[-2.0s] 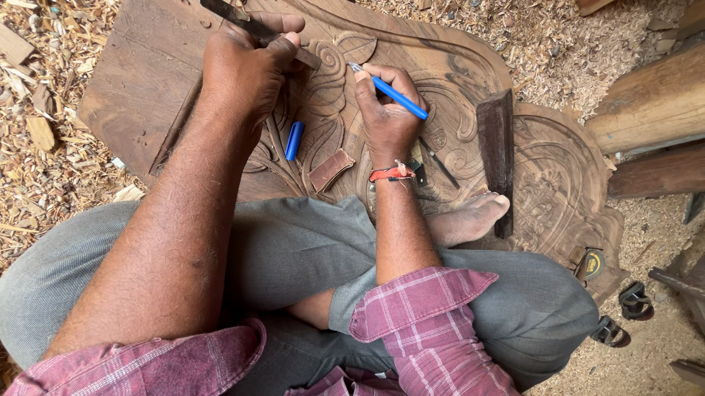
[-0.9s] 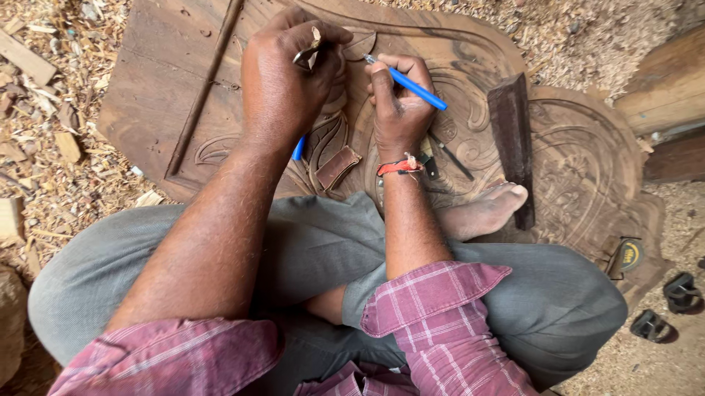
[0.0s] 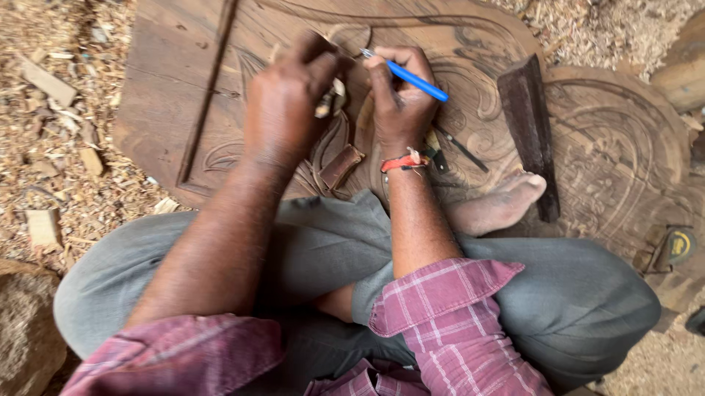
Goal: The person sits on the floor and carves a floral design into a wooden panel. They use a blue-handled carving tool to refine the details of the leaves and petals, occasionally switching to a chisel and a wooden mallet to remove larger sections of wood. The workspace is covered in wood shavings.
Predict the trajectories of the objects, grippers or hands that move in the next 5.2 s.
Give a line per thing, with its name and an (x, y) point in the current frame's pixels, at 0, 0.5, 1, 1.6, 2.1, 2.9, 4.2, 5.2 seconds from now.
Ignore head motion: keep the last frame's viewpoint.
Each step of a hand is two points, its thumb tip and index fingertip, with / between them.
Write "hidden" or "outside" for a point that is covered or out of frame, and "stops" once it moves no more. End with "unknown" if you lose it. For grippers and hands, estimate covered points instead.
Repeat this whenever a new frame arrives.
flat steel chisel: (331, 92) (268, 28) (267, 18) (270, 23) (274, 24) stops
left hand: (331, 95)/(346, 67) (314, 44)/(314, 25) (297, 27)/(293, 18) (297, 26)/(294, 14) (302, 28)/(296, 17) (298, 29)/(295, 18) (295, 29)/(294, 24) (298, 30)/(295, 35)

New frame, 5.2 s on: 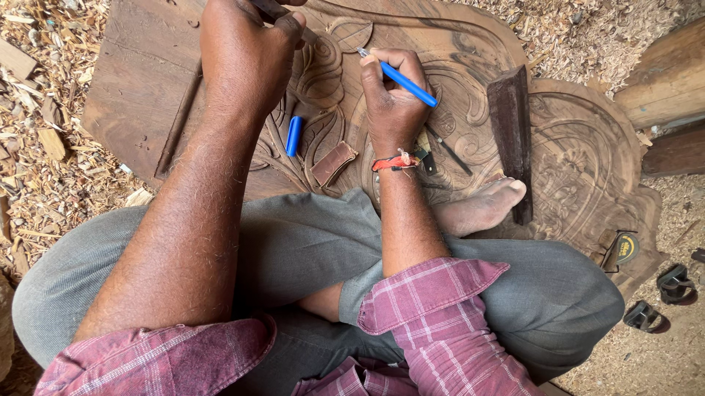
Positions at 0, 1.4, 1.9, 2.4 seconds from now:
blue pen: (399, 78) (402, 79) (393, 73) (384, 73)
flat steel chisel: (270, 9) (263, 8) (188, 58) (208, 40)
left hand: (294, 16)/(291, 21) (294, 17)/(295, 4) (199, 89)/(172, 74) (189, 62)/(171, 45)
right hand: (369, 59)/(375, 55) (375, 62)/(380, 54) (364, 52)/(367, 49) (351, 60)/(359, 57)

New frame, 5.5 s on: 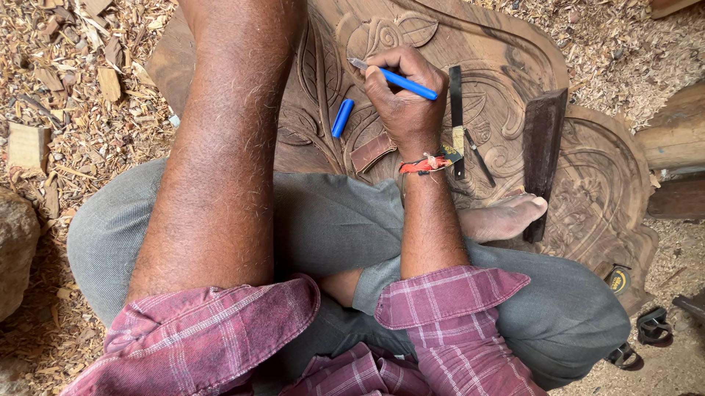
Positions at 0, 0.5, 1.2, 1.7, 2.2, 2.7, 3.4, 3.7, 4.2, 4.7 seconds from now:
blue pen: (397, 80) (401, 85) (461, 67) (527, 143) (537, 201) outside (631, 204) (650, 144) (443, 80) (375, 85)
right hand: (371, 66)/(376, 66) (376, 72)/(381, 72) (457, 42)/(446, 33) (523, 134)/(511, 133) (555, 195)/(551, 175) outside (644, 230)/(583, 199) (657, 200)/(609, 201) (446, 122)/(450, 125) (475, 105)/(480, 101)

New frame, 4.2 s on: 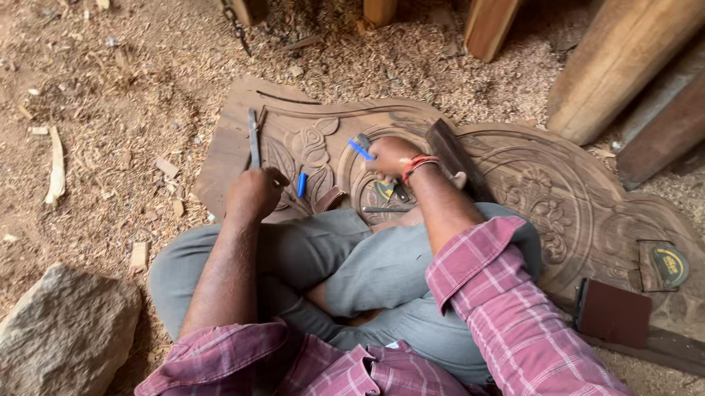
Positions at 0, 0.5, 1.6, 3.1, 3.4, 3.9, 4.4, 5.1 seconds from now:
blue pen: (362, 152) (328, 169) stops
folded reddish-brown sandpaper: (329, 199) (329, 199) (323, 188) (302, 125) (306, 131) (310, 134) (304, 124) (310, 132)
left hand: (277, 183)/(285, 182) (277, 181)/(275, 179) (260, 144)/(259, 145) (221, 78)/(227, 75) (228, 86)/(236, 86) (224, 81)/(233, 82) (234, 88)/(242, 88) (231, 88)/(240, 88)
right hand: (367, 167)/(377, 170) (415, 162)/(419, 160) (323, 186)/(322, 182) (292, 125)/(295, 123) (296, 128)/(300, 129) (295, 131)/(300, 130) (296, 124)/(299, 123) (291, 126)/(300, 129)

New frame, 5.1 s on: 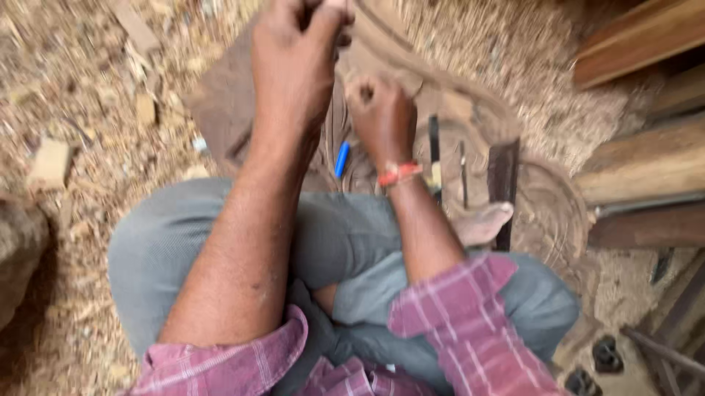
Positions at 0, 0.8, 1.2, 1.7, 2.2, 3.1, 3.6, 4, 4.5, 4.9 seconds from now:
folded reddish-brown sandpaper: (365, 93) (367, 90) (372, 82) (361, 110) (374, 80) (366, 95) (365, 107) (470, 84) (479, 174) (337, 87)
left hand: (338, 2)/(346, 7) (336, 4)/(344, 10) (337, 6)/(342, 19) (337, 3)/(344, 11) (342, 12)/(346, 33) (347, 12)/(349, 23) (341, 15)/(340, 23) (364, 31)/(364, 26) (470, 182)/(458, 175) (350, 89)/(335, 77)
right hand: (350, 77)/(358, 86) (360, 88)/(363, 89) (361, 87)/(368, 85) (355, 103)/(366, 102) (365, 86)/(366, 87) (355, 100)/(363, 102) (362, 86)/(365, 93) (468, 79)/(474, 77) (489, 179)/(499, 150) (549, 111)/(567, 90)

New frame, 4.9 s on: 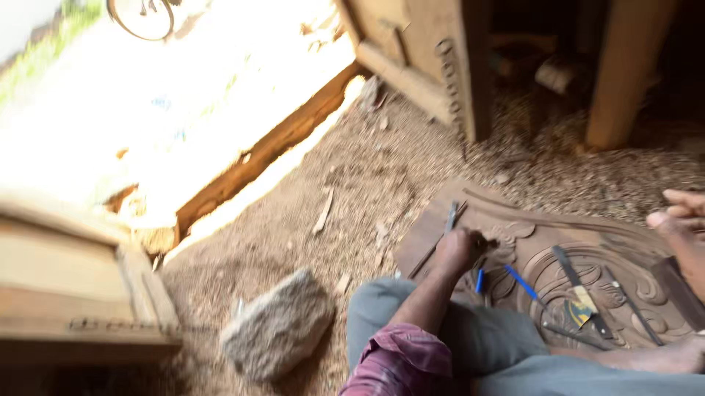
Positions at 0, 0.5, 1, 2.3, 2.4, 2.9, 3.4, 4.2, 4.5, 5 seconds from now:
folded reddish-brown sandpaper: (485, 246) (507, 285) (524, 281) (522, 274) (538, 271) (532, 273) (520, 278) (516, 270) (514, 253) (510, 251)
left hand: (492, 246)/(484, 242) (510, 284)/(502, 277) (527, 282)/(517, 275) (526, 274)/(519, 267) (532, 273)/(526, 266) (529, 274)/(524, 267) (521, 275)/(514, 269) (521, 268)/(506, 261) (517, 256)/(502, 251) (513, 252)/(498, 251)
right hand: (650, 219)/(668, 203) (701, 281)/outside (677, 280)/(691, 265) (660, 291)/(672, 270) (659, 291)/(671, 269) (656, 297)/(664, 272) (650, 300)/(665, 277) (649, 308)/(664, 284) (645, 312)/(661, 287) (643, 313)/(662, 288)

